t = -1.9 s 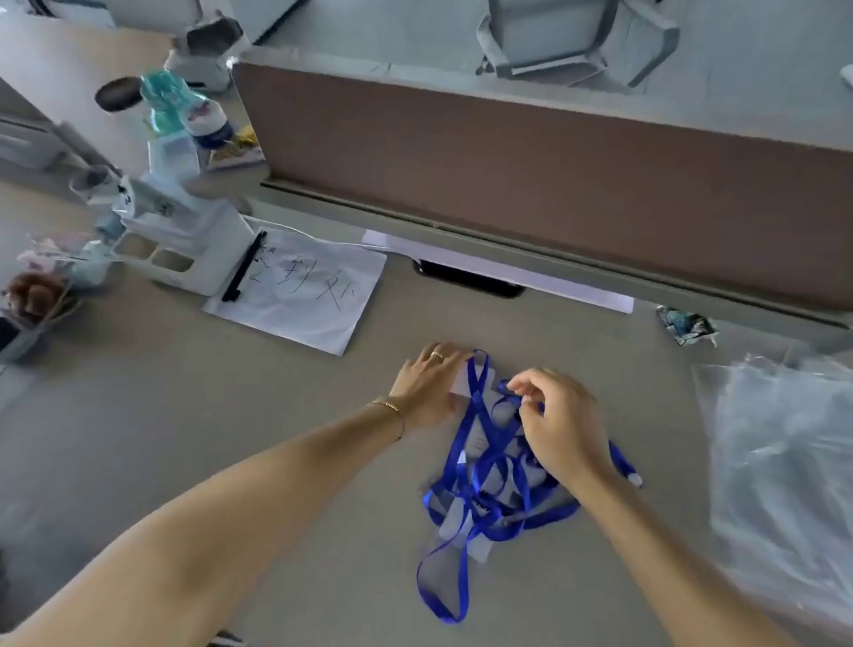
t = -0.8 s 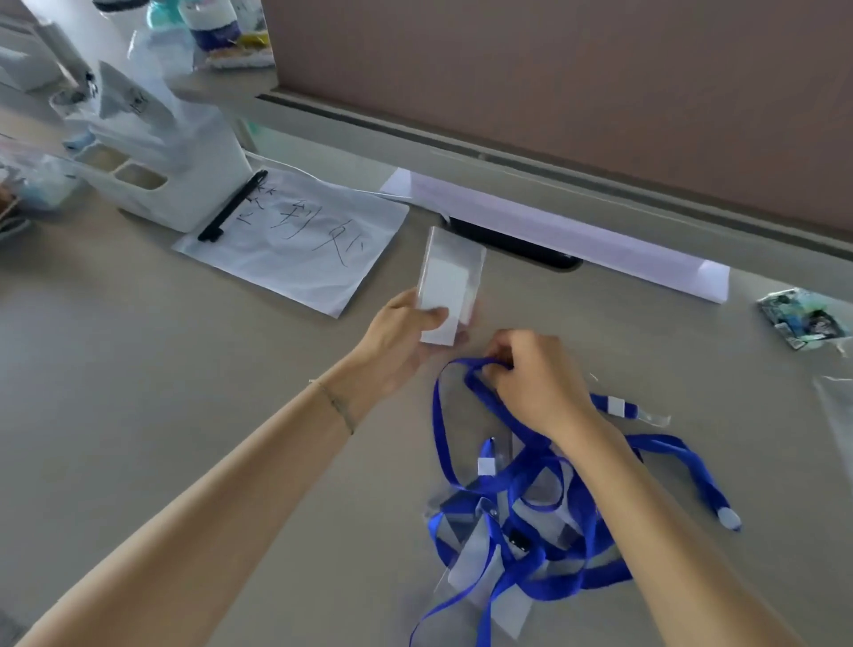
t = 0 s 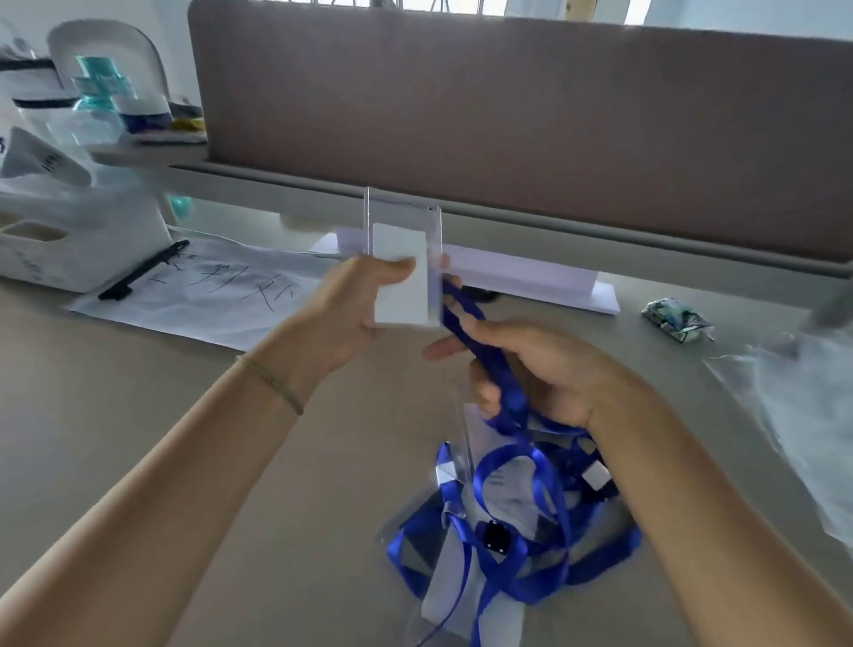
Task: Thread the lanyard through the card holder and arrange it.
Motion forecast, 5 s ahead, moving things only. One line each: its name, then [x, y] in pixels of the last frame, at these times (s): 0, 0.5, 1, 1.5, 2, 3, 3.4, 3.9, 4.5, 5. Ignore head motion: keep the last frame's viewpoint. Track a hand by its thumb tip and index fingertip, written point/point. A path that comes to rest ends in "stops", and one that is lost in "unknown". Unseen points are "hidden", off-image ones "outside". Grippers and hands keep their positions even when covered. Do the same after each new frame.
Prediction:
clear card holder with white card: [404, 263] [415, 280] [447, 311] [419, 317] [438, 312] [460, 314] [447, 297] [452, 290] [462, 350] [439, 359]
blue lanyard: [485, 354] [453, 325] [485, 349] [458, 349] [470, 365] [475, 362] [471, 360] [442, 317] [429, 351] [425, 355]
left hand: [408, 271]/[440, 264] [402, 297]/[412, 310] [451, 331]/[478, 327] [421, 323]/[438, 334] [428, 327]/[413, 336] [450, 329]/[453, 333] [438, 296]/[460, 279] [415, 268]/[428, 265] [453, 312]/[466, 312] [444, 308]/[421, 317]
right hand: [458, 324]/[438, 364] [512, 313]/[502, 342] [482, 336]/[476, 371] [518, 346]/[498, 347] [518, 298]/[515, 321] [503, 356]/[505, 350] [484, 286]/[464, 319] [437, 328]/[424, 357] [478, 349]/[479, 372] [484, 292]/[506, 329]

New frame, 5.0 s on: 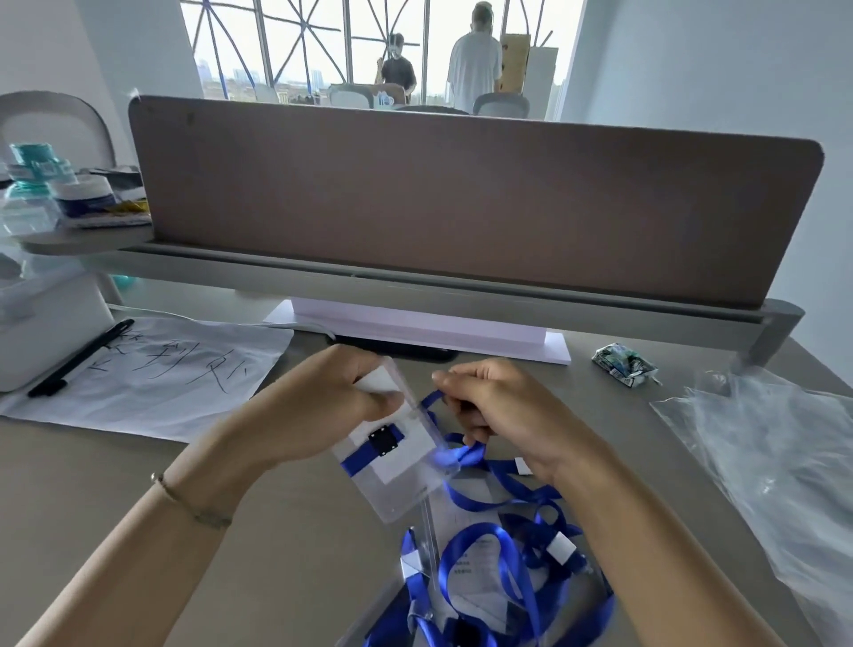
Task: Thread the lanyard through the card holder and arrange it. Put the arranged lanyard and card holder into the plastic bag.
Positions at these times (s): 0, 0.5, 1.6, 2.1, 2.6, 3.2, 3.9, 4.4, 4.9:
clear card holder with white card: [395, 447] [380, 332] [394, 461] [390, 360] [403, 359] [432, 347] outside outside outside
blue lanyard: [380, 446] [390, 343] [394, 448] [403, 351] [405, 360] [425, 345] outside outside outside
clear zip plastic bag: [770, 474] [770, 474] [770, 474] [770, 474] [770, 474] [770, 474] [770, 474] [737, 475] [731, 483]
left hand: [397, 392]/[375, 405] [351, 310]/[344, 347] [405, 408]/[383, 421] [370, 339]/[387, 350] [378, 335]/[360, 383] [402, 362]/[404, 355] [756, 509]/[770, 521] outside outside
right hand: [434, 375]/[458, 412] [402, 376]/[417, 420] [438, 393]/[465, 431] [414, 381]/[408, 416] [410, 381]/[393, 438] [448, 365]/[444, 390] outside outside outside

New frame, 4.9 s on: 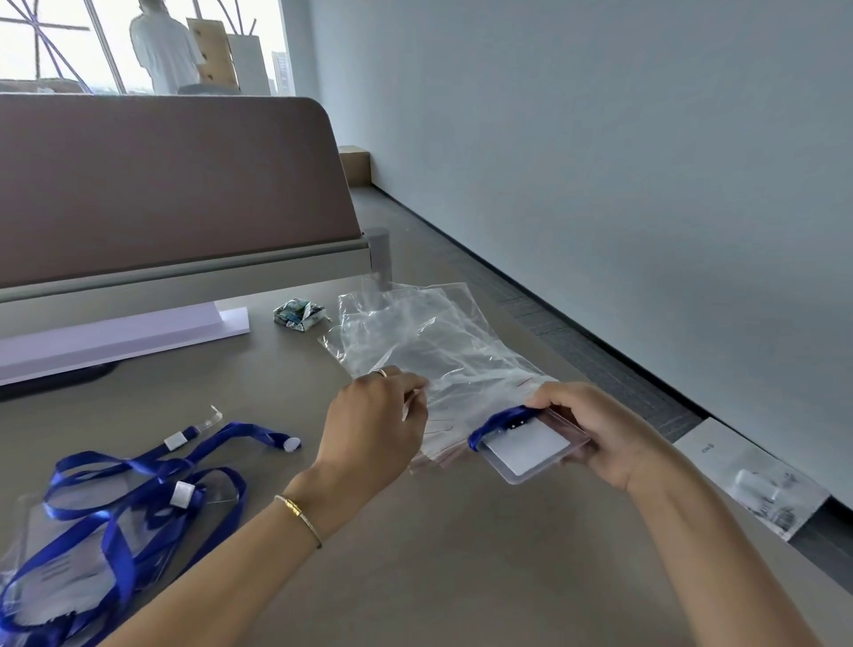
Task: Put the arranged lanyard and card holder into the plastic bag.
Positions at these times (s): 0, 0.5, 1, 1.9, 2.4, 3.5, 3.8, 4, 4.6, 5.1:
clear card holder with white card: [525, 442] [472, 411] [458, 407] [424, 389] [299, 448] [344, 546] [341, 565] [343, 583] [343, 559] [355, 559]
blue lanyard: [504, 423] [476, 394] [454, 384] [421, 371] [341, 451] [375, 538] [375, 560] [376, 578] [381, 566] [389, 564]
clear zip plastic bag: [433, 374] [435, 372] [439, 374] [431, 355] [389, 284] [396, 425] [393, 448] [394, 457] [404, 464] [402, 472]
left hand: [419, 389]/[431, 387] [430, 393]/[441, 391] [431, 404]/[440, 397] [323, 331]/[322, 329] [169, 201]/[179, 195] [346, 450]/[354, 451] [343, 465]/[350, 469] [346, 482]/[352, 481] [345, 436]/[347, 429] [335, 428]/[336, 408]
right hand: [520, 408]/[513, 415] [500, 389]/[495, 420] [483, 403]/[489, 428] [488, 325]/[480, 321] [467, 218]/[444, 200] [378, 462]/[372, 464] [371, 476]/[365, 477] [371, 494]/[368, 495] [373, 452]/[358, 454] [384, 431]/[378, 406]

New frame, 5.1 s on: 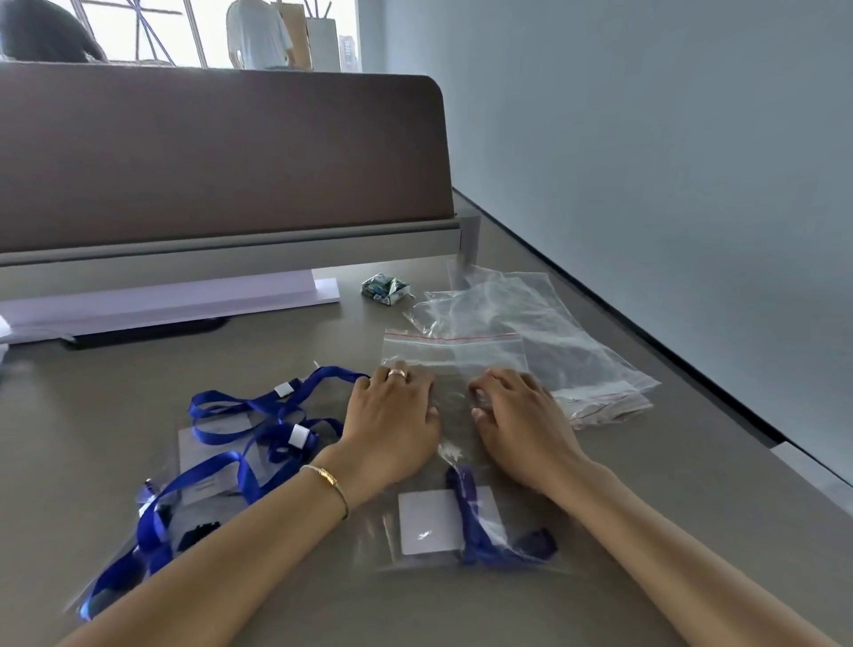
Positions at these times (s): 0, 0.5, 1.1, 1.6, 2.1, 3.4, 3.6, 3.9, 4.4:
clear card holder with white card: [446, 520] [440, 524] [432, 512] [423, 498] [425, 497] hidden hidden hidden hidden
blue lanyard: [478, 530] [472, 531] [460, 497] [461, 485] [463, 485] [458, 480] stops
clear zip plastic bag: [460, 454] [460, 462] [448, 434] [448, 428] [452, 426] [447, 423] [445, 423] stops
left hand: [433, 397]/[431, 379] [430, 369]/[420, 355] [376, 332]/[394, 329] [381, 335]/[403, 317] [389, 337]/[406, 314] [398, 328]/[402, 330] [382, 327]/[394, 329] [403, 327]/[406, 322] [402, 329]/[405, 324]
right hand: [478, 405]/[471, 381] [468, 373]/[466, 362] [424, 340]/[413, 314] [415, 337]/[405, 343] [413, 337]/[405, 343] [413, 338]/[400, 339] stops

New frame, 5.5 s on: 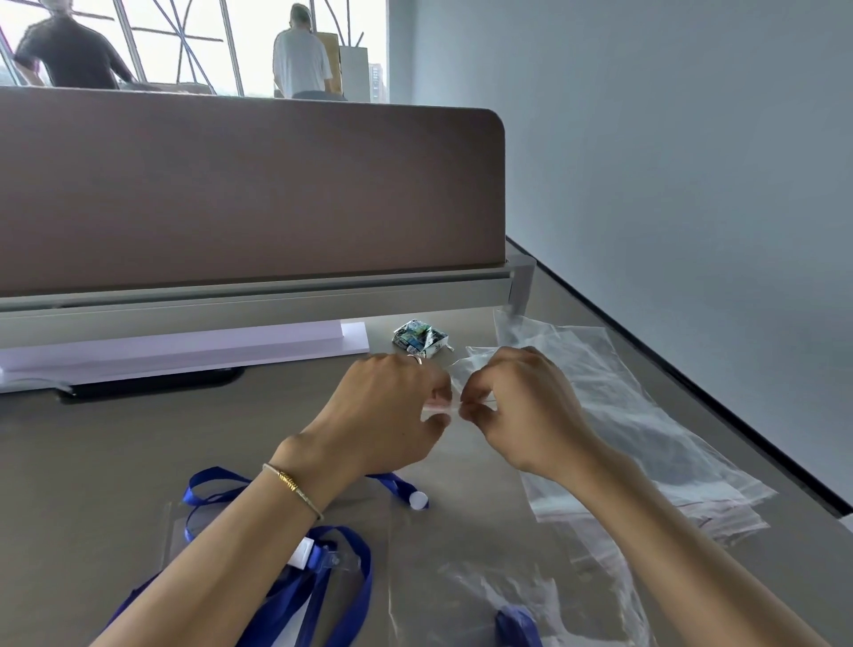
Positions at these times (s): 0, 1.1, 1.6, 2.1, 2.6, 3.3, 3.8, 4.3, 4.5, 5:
blue lanyard: [517, 628] [514, 632] [512, 635] [511, 636] [506, 636] [510, 639] [524, 643] outside outside outside
clear zip plastic bag: [496, 534] [493, 530] [490, 531] [488, 533] [488, 532] [487, 531] [509, 538] [530, 607] [523, 608] outside
left hand: [450, 403]/[453, 393] [446, 401]/[449, 395] [445, 396]/[446, 399] [445, 394]/[447, 396] [442, 387]/[448, 391] [445, 384]/[449, 386] [468, 387]/[485, 355] [490, 511]/[504, 515] [527, 624]/[529, 613] outside
right hand: [460, 404]/[454, 403] [468, 400]/[464, 397] [464, 400]/[469, 398] [463, 401]/[468, 398] [469, 395]/[477, 391] [494, 375]/[498, 377] [549, 369]/[541, 377] [540, 507]/[520, 513] outside/[529, 626] outside

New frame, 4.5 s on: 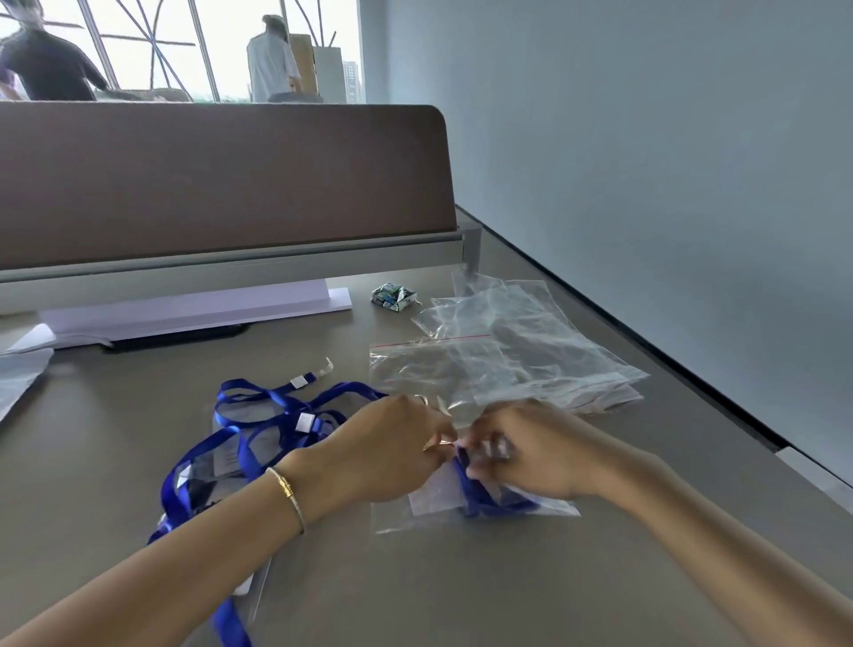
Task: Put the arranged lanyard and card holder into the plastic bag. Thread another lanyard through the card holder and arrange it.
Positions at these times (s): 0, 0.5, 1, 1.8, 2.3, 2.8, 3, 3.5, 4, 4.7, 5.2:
clear card holder with white card: [446, 491] [458, 503] [450, 442] [447, 458] [469, 478] [453, 478] [457, 480] [443, 411] [368, 342] [299, 333] [278, 331]
blue lanyard: [478, 491] [492, 501] [467, 428] [454, 456] [484, 472] [478, 477] [478, 478] [462, 404] [381, 334] [304, 331] [290, 328]
clear zip plastic bag: [456, 434] [465, 449] [462, 424] [443, 424] [460, 450] [469, 468] [475, 467] [467, 410] [389, 342] [309, 331] [282, 331]
left hand: [456, 437]/[461, 440] [425, 530]/[470, 465] [403, 428]/[426, 411] [465, 494]/[447, 420] [426, 486]/[445, 475] [428, 472]/[421, 421] [448, 522]/[445, 450] [391, 426]/[406, 411] [316, 344]/[333, 332] [279, 340]/[285, 318] [256, 358]/[263, 329]
right hand: [467, 469]/[461, 448] [528, 511]/[488, 482] [509, 409]/[484, 399] [480, 491]/[465, 429] [531, 469]/[509, 475] [507, 445]/[504, 418] [540, 513]/[489, 449] [527, 389]/[516, 372] [450, 323]/[443, 306] [341, 336]/[329, 314] [321, 344]/[309, 330]

